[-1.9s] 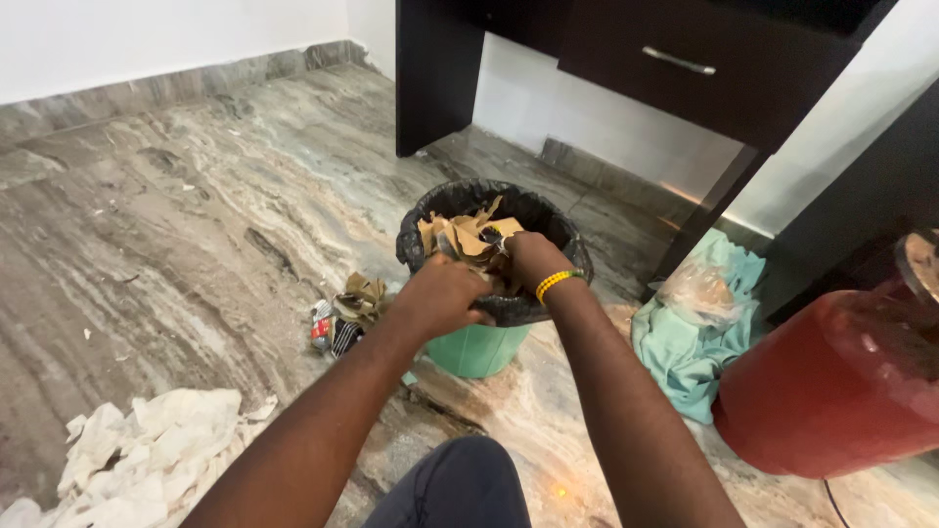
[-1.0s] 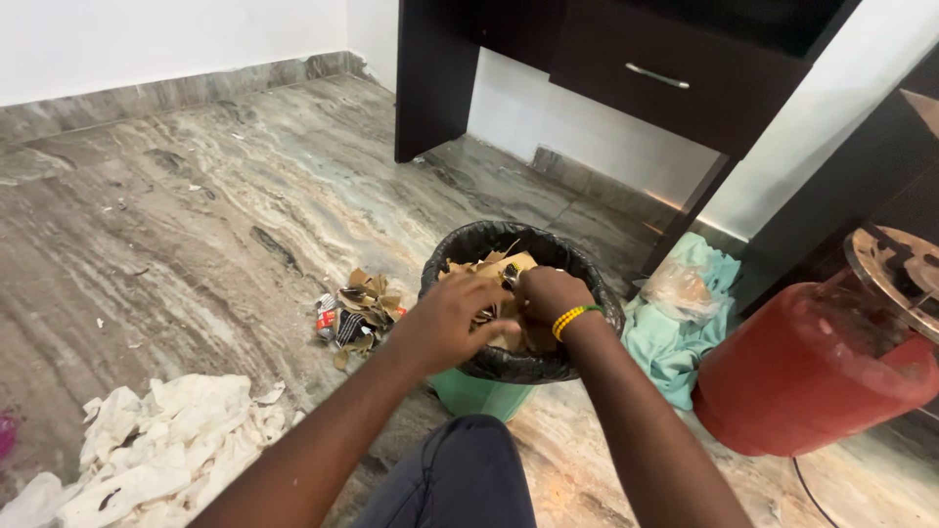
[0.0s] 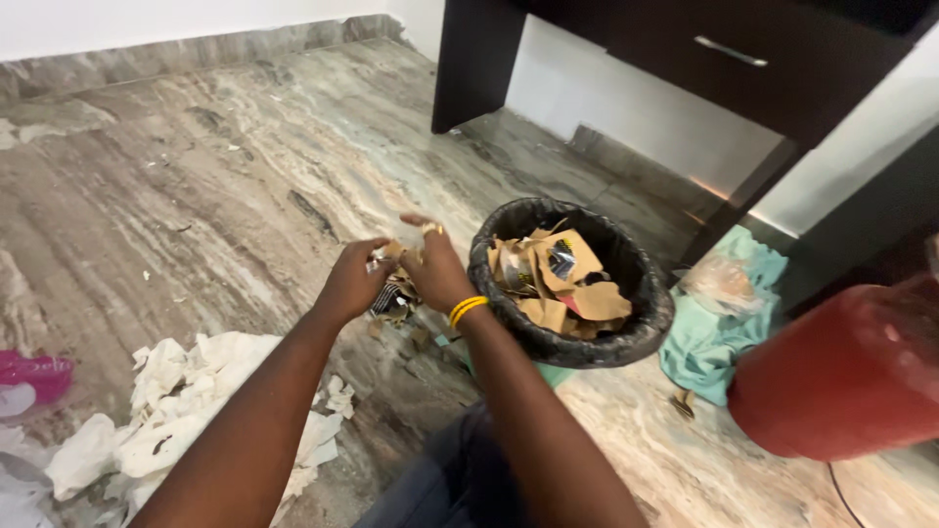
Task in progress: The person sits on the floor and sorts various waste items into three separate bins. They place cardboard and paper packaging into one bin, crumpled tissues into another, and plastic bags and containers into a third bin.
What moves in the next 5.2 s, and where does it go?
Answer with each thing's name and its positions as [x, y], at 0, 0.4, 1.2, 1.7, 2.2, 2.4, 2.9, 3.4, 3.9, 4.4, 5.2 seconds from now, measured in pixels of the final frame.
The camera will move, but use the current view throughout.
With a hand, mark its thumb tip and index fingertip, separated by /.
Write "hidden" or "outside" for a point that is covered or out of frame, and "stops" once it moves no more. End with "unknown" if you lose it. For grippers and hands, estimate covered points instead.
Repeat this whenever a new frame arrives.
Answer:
bunch of printed packaging scraps: [393, 293] [383, 286] [382, 285] [379, 289] [381, 269] [377, 247] [423, 159] [561, 211] [564, 253] [543, 256] [559, 276]
red and white toothpaste box: hidden hidden [418, 283] [403, 279] [444, 272] stops
left hand: [393, 264]/[385, 240] [364, 328]/[356, 264] [368, 307]/[371, 281] [364, 291]/[371, 290] [365, 270]/[368, 260] [360, 245]/[362, 233] [396, 152]/[398, 133] [558, 217]/[548, 208] [562, 290]/[549, 279] [520, 300]/[512, 295] [514, 222]/[516, 221]
right hand: [403, 255]/[406, 220] [380, 312]/[414, 268] [372, 314]/[385, 294] [377, 310]/[377, 294] [387, 289]/[381, 270] [378, 264]/[373, 245] [433, 179]/[425, 156] [574, 241]/[569, 218] [557, 300]/[567, 265] [531, 290]/[544, 269] [548, 304]/[551, 244]

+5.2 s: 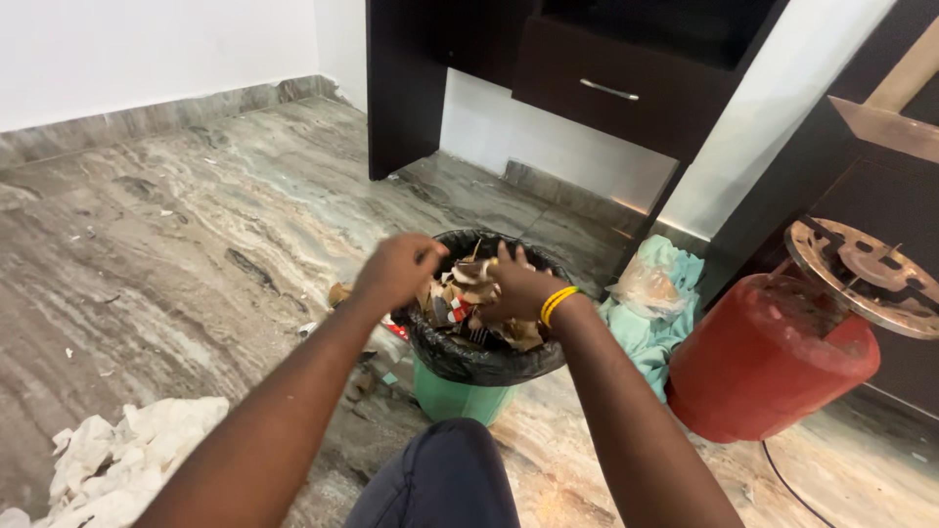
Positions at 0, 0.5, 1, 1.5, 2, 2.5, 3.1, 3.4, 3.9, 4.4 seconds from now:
bunch of small cardboard scraps: [357, 374] [357, 374] [306, 302] [310, 322] [326, 323] [321, 323] [273, 223] [325, 217] [505, 247] [494, 265]
left hand: [439, 253]/[442, 252] [312, 387]/[301, 311] [285, 405]/[325, 325] [321, 377]/[327, 352] [341, 391]/[332, 344] [321, 359]/[324, 336] [291, 245]/[293, 211] [349, 230]/[360, 193] [497, 274]/[497, 214] [482, 295]/[479, 289]
right hand: [477, 325]/[477, 270] [363, 383]/[365, 343] [343, 383]/[341, 324] [333, 368]/[343, 348] [338, 372]/[350, 350] [329, 352]/[343, 350] [300, 231]/[310, 232] [348, 221]/[348, 226] [507, 269]/[508, 261] [503, 321]/[491, 318]

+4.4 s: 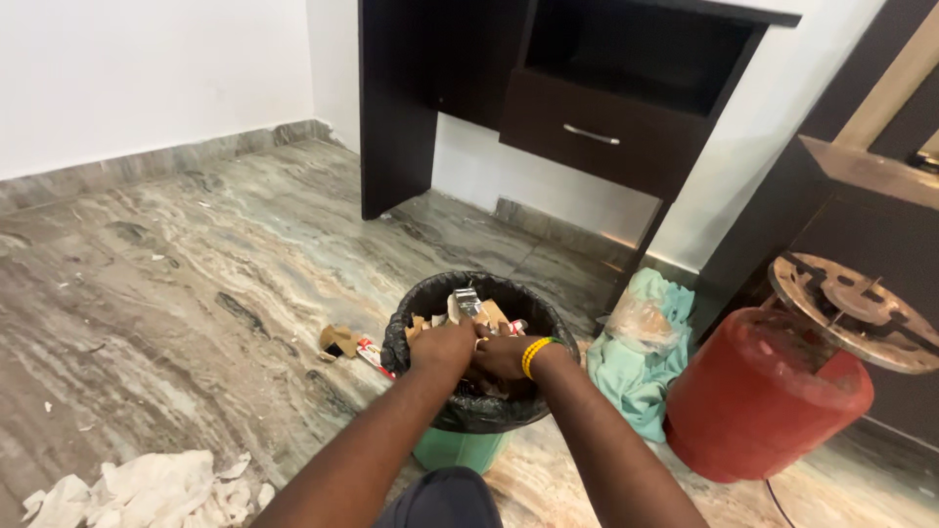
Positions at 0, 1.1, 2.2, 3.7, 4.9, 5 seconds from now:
bunch of small cardboard scraps: [471, 311] [457, 339] stops
red and white toothpaste box: [374, 356] hidden [360, 362] [326, 491] [406, 253] [446, 264]
brown and black cardboard piece: [337, 343] [337, 343] [308, 368] [295, 419] [375, 227] [419, 230]
left hand: [461, 341]/[458, 334] [336, 296]/[336, 295] [305, 398]/[296, 377] [297, 432]/[290, 409] [376, 250]/[367, 232] [420, 258]/[406, 239]
right hand: [484, 365]/[472, 362] [331, 322]/[339, 263] [370, 369]/[370, 365] [349, 502]/[348, 481] [391, 246]/[419, 216] [433, 253]/[450, 224]

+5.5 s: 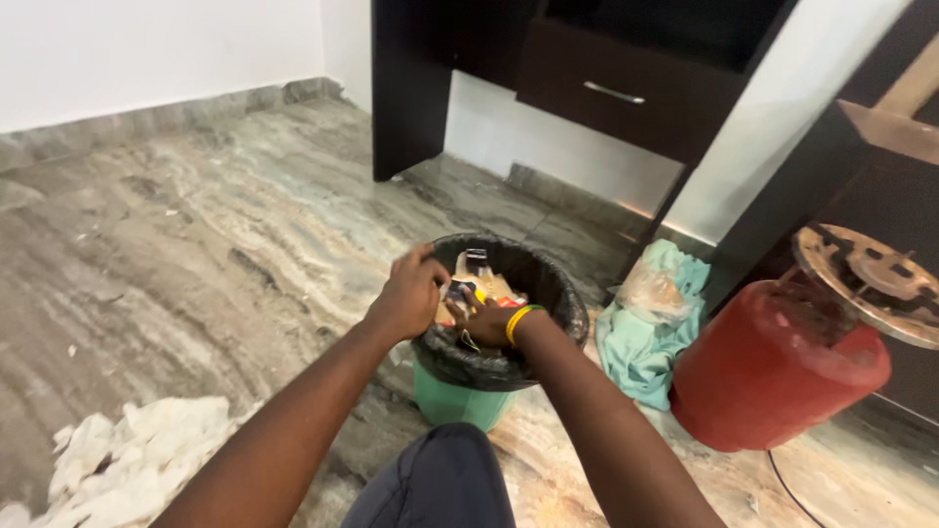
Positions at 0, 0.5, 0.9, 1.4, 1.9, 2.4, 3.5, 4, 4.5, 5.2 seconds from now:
green bin with black liner: [484, 345] [451, 350] [410, 313] [412, 276] stops
red and white toothpaste box: [491, 299] [386, 240] stops
left hand: [431, 289]/[440, 277] [396, 293]/[390, 279] [358, 283]/[320, 271] [172, 326]/[178, 310] outside outside outside unknown
right hand: [458, 327]/[455, 313] [419, 277]/[421, 279] [421, 325]/[404, 315] [253, 388]/[231, 368] outside outside outside unknown

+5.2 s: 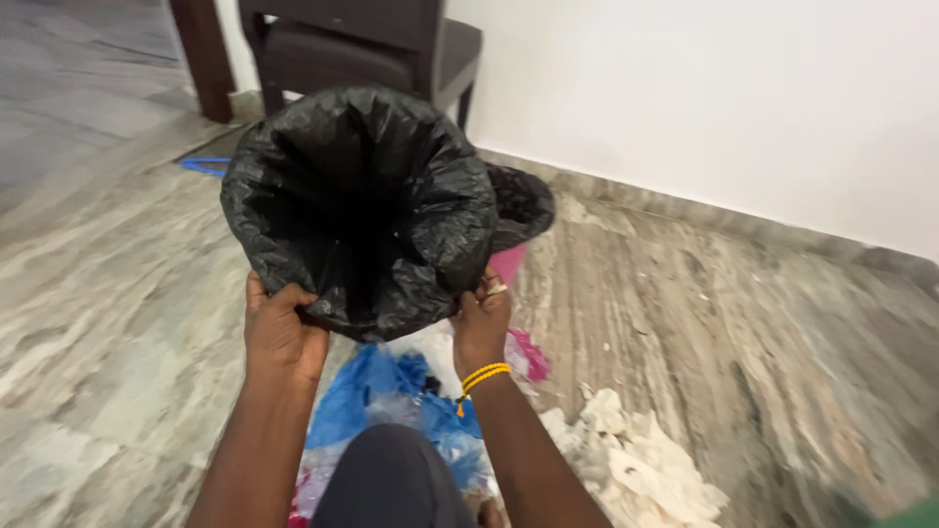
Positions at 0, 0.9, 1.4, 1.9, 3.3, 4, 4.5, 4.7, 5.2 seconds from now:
green bin with black liner: [359, 217] [853, 380] [824, 416] [807, 420] outside outside outside outside [824, 507]
left hand: [314, 297]/[280, 256] [733, 365]/[726, 324] [723, 403]/[707, 368] [698, 402]/[688, 375] [717, 458]/[729, 428] [762, 445]/[747, 418] [761, 448]/[762, 423] [768, 461]/[773, 433] [763, 431]/[753, 401]
right hand: [457, 287]/[465, 253] [902, 482]/[910, 475] [877, 505]/[902, 501] outside/[903, 518] [734, 456]/[748, 441] [735, 477]/[731, 479] [764, 446]/[774, 441] [752, 458]/[762, 456] [749, 490]/[746, 483]

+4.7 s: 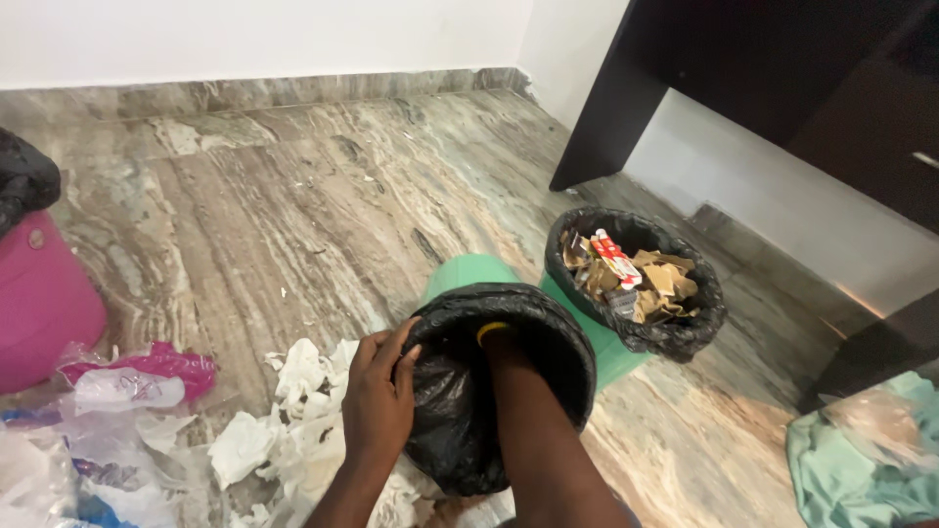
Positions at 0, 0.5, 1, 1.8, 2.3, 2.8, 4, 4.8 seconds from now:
green bin with black liner: [491, 374] [485, 337] [479, 347] [445, 254] [436, 263] stops
pile of crumpled white tissues: [301, 433] [301, 433] [301, 433] [301, 433] [301, 433] [341, 458] [359, 437] [365, 457]
left hand: [416, 348]/[412, 317] [403, 322]/[387, 296] [395, 309]/[378, 295] [378, 231]/[369, 223] [258, 306]/[277, 302] [271, 394]/[262, 414] [353, 440]/[353, 421] [345, 461]/[351, 417]
right hand: [453, 306]/[461, 296] [451, 344]/[451, 336] [442, 332]/[438, 319] [511, 263]/[528, 229] [356, 460]/[374, 363] [317, 500]/[343, 414] [358, 453]/[365, 421] [355, 508]/[355, 426]

